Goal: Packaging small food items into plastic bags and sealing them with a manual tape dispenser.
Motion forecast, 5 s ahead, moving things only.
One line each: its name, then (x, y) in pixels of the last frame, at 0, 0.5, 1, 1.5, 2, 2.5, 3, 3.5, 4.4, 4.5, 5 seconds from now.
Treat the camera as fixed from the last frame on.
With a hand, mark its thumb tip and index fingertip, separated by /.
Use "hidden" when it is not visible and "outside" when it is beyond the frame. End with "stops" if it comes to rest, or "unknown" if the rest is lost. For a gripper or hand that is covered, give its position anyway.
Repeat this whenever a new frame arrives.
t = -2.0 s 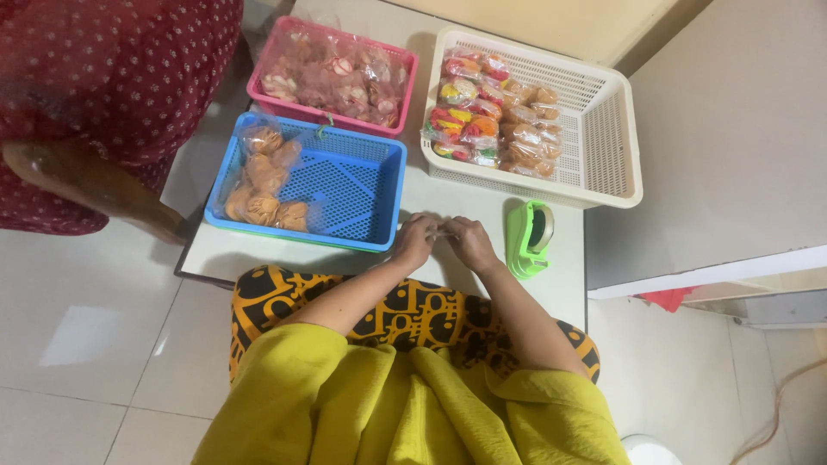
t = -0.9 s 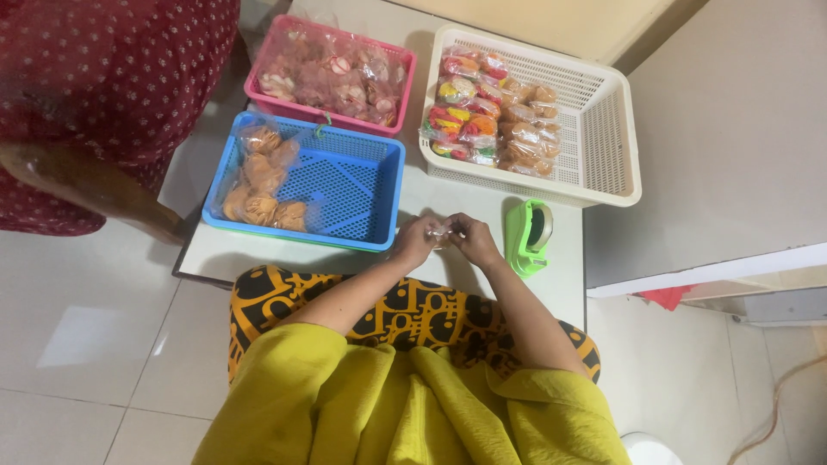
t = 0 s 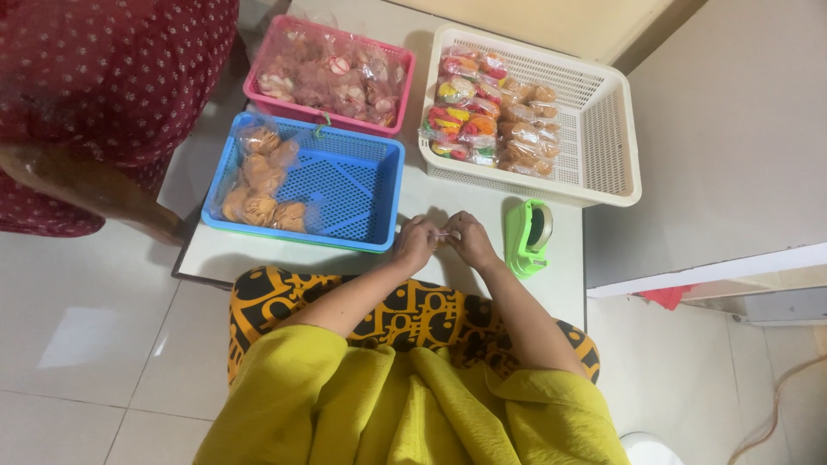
clear plastic bag of brown cookies: (442, 236) (440, 238) (443, 241) (443, 225) (439, 223) (439, 228) (438, 228) (447, 212) (447, 235) (447, 236) (432, 221)
left hand: (434, 238)/(436, 237) (445, 237)/(433, 218) (451, 225)/(440, 220) (443, 209)/(440, 214) (437, 203)/(435, 212) (434, 210)/(434, 201) (437, 211)/(437, 196) (452, 215)/(456, 199) (451, 246)/(460, 230) (449, 248)/(460, 231) (430, 233)/(443, 215)
right hand: (445, 237)/(443, 231) (445, 238)/(441, 233) (444, 229)/(444, 226) (441, 221)/(443, 216) (438, 217)/(438, 213) (430, 223)/(429, 198) (429, 229)/(430, 201) (446, 211)/(445, 189) (451, 236)/(466, 215) (457, 238)/(471, 216) (560, 235)/(568, 236)

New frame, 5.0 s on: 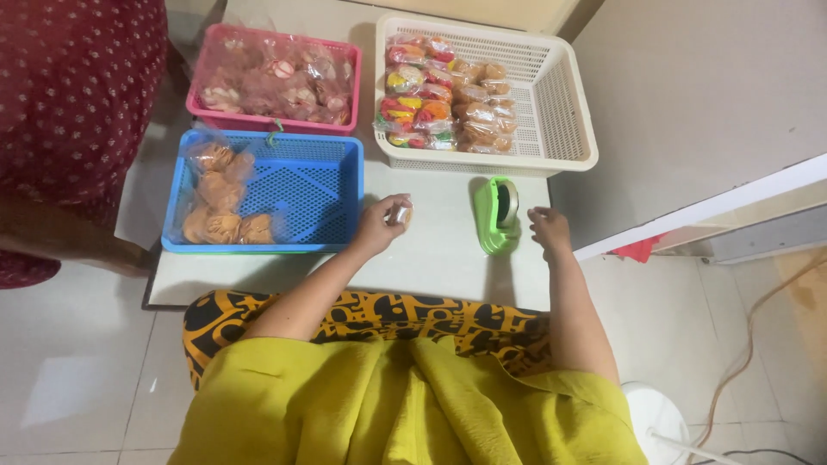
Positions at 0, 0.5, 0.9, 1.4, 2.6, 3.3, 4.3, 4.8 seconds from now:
clear plastic bag of brown cookies: (401, 214) (410, 216) (422, 215) (432, 219) (411, 224) (405, 233) (452, 170) (491, 104)
left hand: (400, 226)/(410, 206) (401, 226)/(413, 206) (407, 225)/(418, 205) (410, 228)/(421, 209) (420, 230)/(425, 208) (421, 235)/(427, 216) (428, 210)/(430, 184) (460, 152)/(458, 130)
right hand: (528, 209)/(536, 209) (511, 227)/(509, 231) (515, 235)/(512, 238) (513, 243)/(516, 244) (426, 227)/(429, 183) (416, 226)/(427, 194) (435, 198)/(440, 178) (474, 145)/(486, 125)

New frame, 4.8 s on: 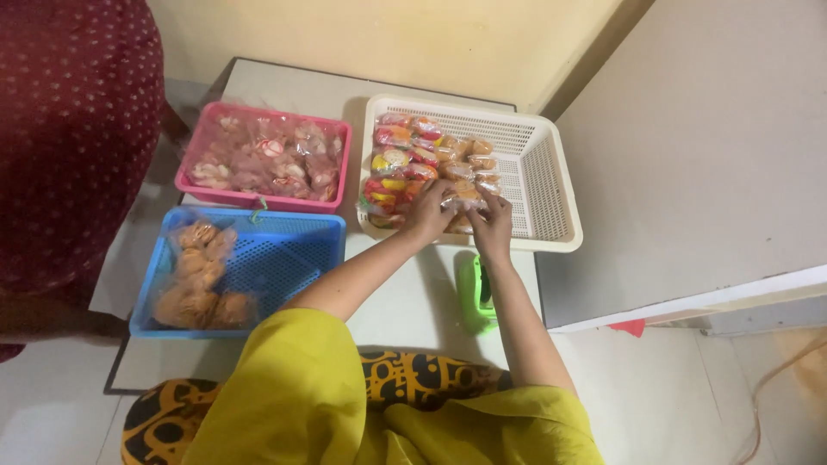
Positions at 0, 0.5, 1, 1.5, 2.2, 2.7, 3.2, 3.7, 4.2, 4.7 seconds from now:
clear plastic bag of brown cookies: (464, 196) (465, 179) (442, 188) (476, 183) stops
clear plastic bag of brown cookies: (234, 310) (234, 310) (234, 310) (234, 310) (234, 310) (223, 312) (307, 380) (407, 326) (416, 315) (421, 306)
left hand: (455, 209)/(454, 189) (452, 195)/(457, 174) (432, 193)/(436, 187) (402, 255)/(414, 241) (338, 250)/(343, 242) (300, 246)/(299, 208) (375, 265)/(382, 230) (421, 281)/(416, 253) (412, 282)/(407, 274) (409, 280)/(410, 274)
right hand: (467, 205)/(480, 187) (469, 188)/(480, 169) (449, 200)/(454, 180) (460, 216)/(457, 199) (445, 243)/(446, 229) (441, 251)/(441, 238) (408, 274)/(407, 243) (425, 284)/(425, 281) (431, 275)/(431, 273) (437, 271)/(437, 268)

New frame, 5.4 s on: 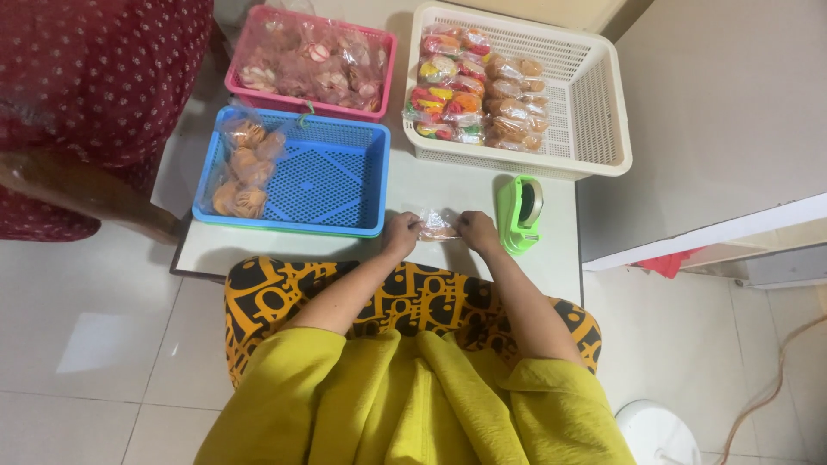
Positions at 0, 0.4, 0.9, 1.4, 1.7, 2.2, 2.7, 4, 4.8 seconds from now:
clear plastic bag of brown cookies: (438, 227) (435, 225) (436, 224) (428, 231) (426, 228) (427, 229) (429, 228) (424, 221) (421, 216)
left hand: (423, 225)/(421, 222) (420, 227)/(419, 224) (421, 221)/(419, 220) (423, 223)/(420, 217) (424, 220)/(420, 218) (429, 221)/(427, 220) (428, 224)/(428, 221) (426, 221)/(428, 219) (424, 214)/(433, 199)
right hand: (460, 224)/(458, 223) (459, 228)/(455, 228) (460, 222)/(460, 216) (441, 218)/(437, 199) (441, 213)/(435, 210) (444, 219)/(436, 214) (441, 217)/(439, 216) (439, 217)/(439, 211) (437, 212)/(452, 197)

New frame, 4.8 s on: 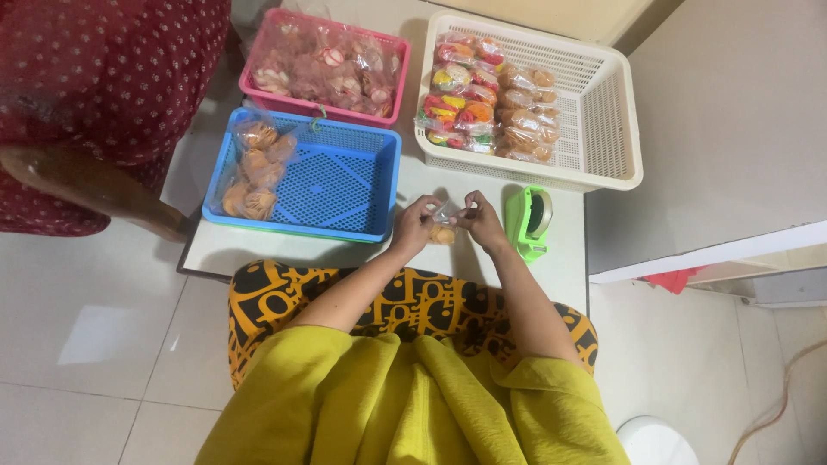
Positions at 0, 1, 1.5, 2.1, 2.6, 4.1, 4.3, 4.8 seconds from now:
left hand: (434, 222)/(443, 207) (439, 222)/(436, 199) (433, 223)/(437, 211) (433, 225)/(438, 217) (434, 223)/(438, 219) stops
right hand: (447, 220)/(462, 206) (445, 224)/(446, 217) (444, 224)/(445, 217) (443, 225)/(445, 219) (446, 228)/(444, 219) (439, 228)/(440, 218) stops

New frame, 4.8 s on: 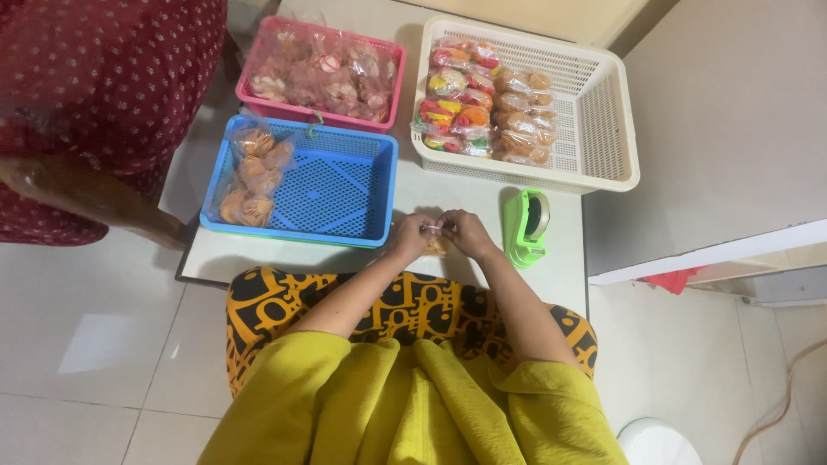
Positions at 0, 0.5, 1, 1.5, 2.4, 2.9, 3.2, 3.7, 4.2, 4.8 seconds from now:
clear plastic bag of brown cookies: (435, 240) (433, 238) (435, 235) (437, 234) (436, 241) (438, 243) (440, 245) (439, 255) (441, 237) (442, 221)
left hand: (434, 232)/(438, 228) (432, 229)/(433, 227) (429, 230)/(430, 229) (433, 229)/(430, 230) (435, 239)/(436, 236) (438, 240)/(439, 238) (435, 244)/(445, 238) (442, 255)/(450, 249) (442, 236)/(450, 224) (445, 227)/(447, 212)
right hand: (437, 234)/(436, 228) (440, 231)/(438, 225) (444, 229)/(443, 224) (440, 233)/(439, 231) (440, 242)/(439, 241) (437, 244)/(441, 236) (436, 249)/(437, 227) (434, 261)/(430, 229) (431, 247)/(431, 217) (441, 223)/(447, 200)

